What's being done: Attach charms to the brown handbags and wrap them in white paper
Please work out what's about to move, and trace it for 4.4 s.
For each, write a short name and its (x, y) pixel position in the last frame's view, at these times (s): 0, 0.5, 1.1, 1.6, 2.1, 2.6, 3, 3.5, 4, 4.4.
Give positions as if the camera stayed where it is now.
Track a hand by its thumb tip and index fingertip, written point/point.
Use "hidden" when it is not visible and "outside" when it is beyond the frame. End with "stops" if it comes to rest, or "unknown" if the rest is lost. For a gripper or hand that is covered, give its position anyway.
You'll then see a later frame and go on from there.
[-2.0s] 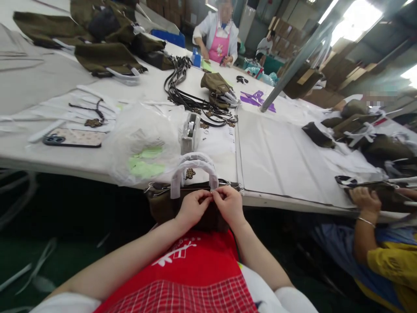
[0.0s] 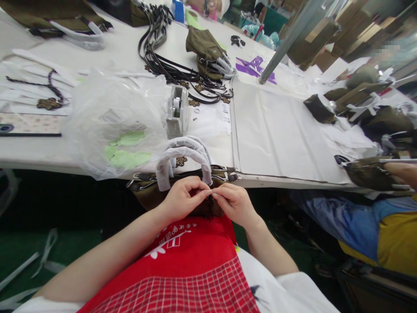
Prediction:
flower charm with dark braided cord: (211, 197) (209, 196) (203, 196) (207, 193) (204, 203) (205, 198) (204, 190) stops
small white wrapping paper: hidden hidden hidden hidden hidden hidden (209, 117) (205, 113) (216, 130) (221, 110)
left hand: (210, 191)/(210, 196) (209, 189)/(208, 197) (199, 182)/(201, 178) (202, 197)/(201, 196) (206, 195)/(203, 197) (206, 193)/(208, 194) (205, 192)/(206, 191) (204, 192)/(206, 191) (203, 194)/(202, 197) (204, 192)/(203, 195)
right hand: (214, 196)/(208, 195) (213, 192)/(211, 202) (219, 190)/(215, 191) (210, 199)/(213, 192) (209, 200)/(209, 195) (209, 203)/(210, 206) (216, 128)/(219, 125) (218, 108)/(216, 114) (228, 121)/(229, 127) (237, 106)/(234, 111)

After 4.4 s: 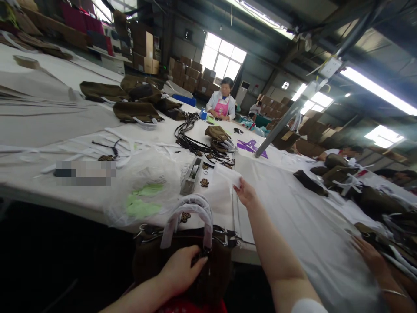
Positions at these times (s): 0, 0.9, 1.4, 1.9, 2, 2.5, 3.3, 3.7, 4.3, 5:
brown handbag with white-wrapped handles: (182, 257) (180, 271) stops
flower charm with dark braided cord: (205, 256) hidden hidden (199, 266) (199, 266) (201, 261) (213, 265) (213, 261) (210, 270) (207, 271)
small white wrapping paper: (227, 177) (204, 243) (183, 275) (134, 308) (137, 306) outside (202, 303) (201, 301) (200, 306) (198, 306)
left hand: (205, 257)/(203, 262) (200, 250)/(199, 243) (190, 312)/(197, 248) (127, 274)/(129, 267) (131, 274)/(135, 264) (152, 312)/(170, 300) (206, 256)/(211, 257) (206, 251)/(211, 251) (212, 259)/(212, 252) (212, 259)/(211, 256)
right hand: (239, 175)/(236, 178) (218, 245)/(217, 244) (188, 311)/(176, 303) (192, 295)/(201, 301) (202, 279)/(213, 278) (199, 267)/(208, 254) (216, 267)/(215, 270) (216, 288)/(216, 270) (220, 277)/(218, 277) (211, 265)/(208, 273)

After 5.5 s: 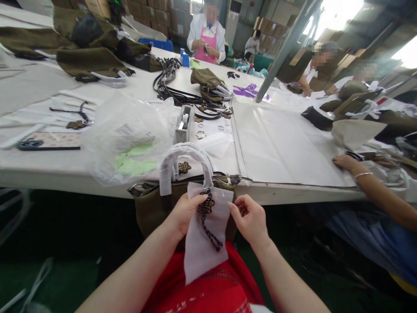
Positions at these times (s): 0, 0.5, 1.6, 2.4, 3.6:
small white wrapping paper: (207, 233) (202, 239) (192, 232) (194, 231) (189, 206)
left hand: (212, 198)/(211, 194) (211, 200)/(210, 193) (193, 195)/(197, 188) (198, 201)/(197, 185) (200, 194)/(198, 198)
right hand: (228, 204)/(233, 210) (203, 200)/(209, 208) (201, 194)/(207, 205) (203, 193)/(202, 201) (178, 127)/(181, 132)

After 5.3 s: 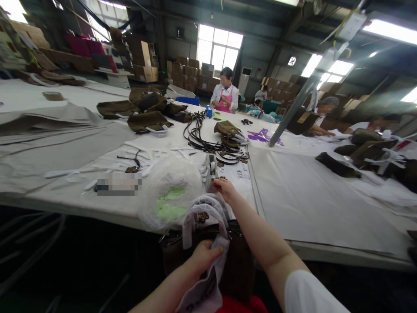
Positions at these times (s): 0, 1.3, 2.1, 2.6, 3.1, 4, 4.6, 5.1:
small white wrapping paper: (210, 278) (211, 285) (207, 295) (197, 288) (200, 270) (205, 253) (209, 253) (194, 261)
left hand: (227, 249)/(225, 254) (227, 251)/(225, 252) (227, 258)/(224, 260) (226, 246)/(228, 253) (202, 273)/(203, 263) (201, 280)/(207, 265) (211, 285)/(214, 276) (186, 265)/(187, 252)
right hand: (212, 180)/(215, 182) (222, 208)/(224, 217) (222, 256)/(233, 261) (226, 245)/(230, 257) (200, 265)/(202, 277) (207, 250)/(206, 260) (211, 248)/(204, 255) (196, 242)/(191, 244)

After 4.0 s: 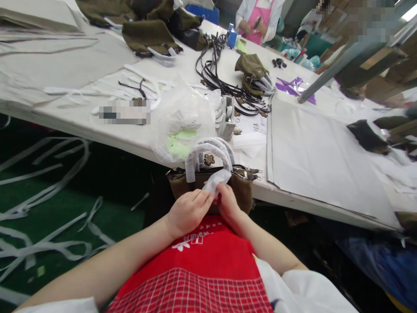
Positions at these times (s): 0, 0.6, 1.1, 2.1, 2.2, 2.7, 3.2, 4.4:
brown handbag with white-wrapped handles: (208, 191) (208, 191) (208, 191) (208, 196) (208, 195) (194, 191) (184, 193) (191, 190)
small white wrapping paper: (214, 186) (217, 187) (204, 189) (203, 199) (204, 199) (182, 195) (175, 199) (187, 193)
left hand: (209, 203)/(216, 195) (217, 208)/(220, 203) (198, 191)/(198, 182) (203, 203)/(201, 209) (203, 204)/(201, 210) (185, 197)/(188, 198) (176, 205)/(177, 207) (195, 186)/(195, 188)
right hand: (216, 184)/(214, 192) (220, 184)/(212, 188) (207, 176)/(201, 178) (212, 189)/(211, 192) (212, 188)/(211, 192) (196, 191)/(191, 187) (226, 163)/(222, 166) (230, 118)/(231, 120)

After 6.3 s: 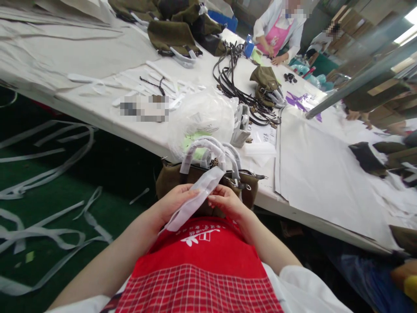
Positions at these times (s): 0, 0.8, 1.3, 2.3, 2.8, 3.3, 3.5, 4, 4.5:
small white wrapping paper: (195, 198) (188, 197) (185, 200) hidden hidden (190, 200) (192, 202) stops
left hand: (204, 192)/(205, 194) (169, 209)/(178, 202) (167, 214)/(173, 208) unknown
right hand: (208, 200)/(207, 194) (180, 195)/(180, 200) (184, 194)/(182, 201) (244, 127)/(246, 130) (247, 133)/(246, 137) (243, 140)/(245, 144) (245, 142)/(246, 143) (203, 202)/(205, 206) (183, 218)/(189, 227)

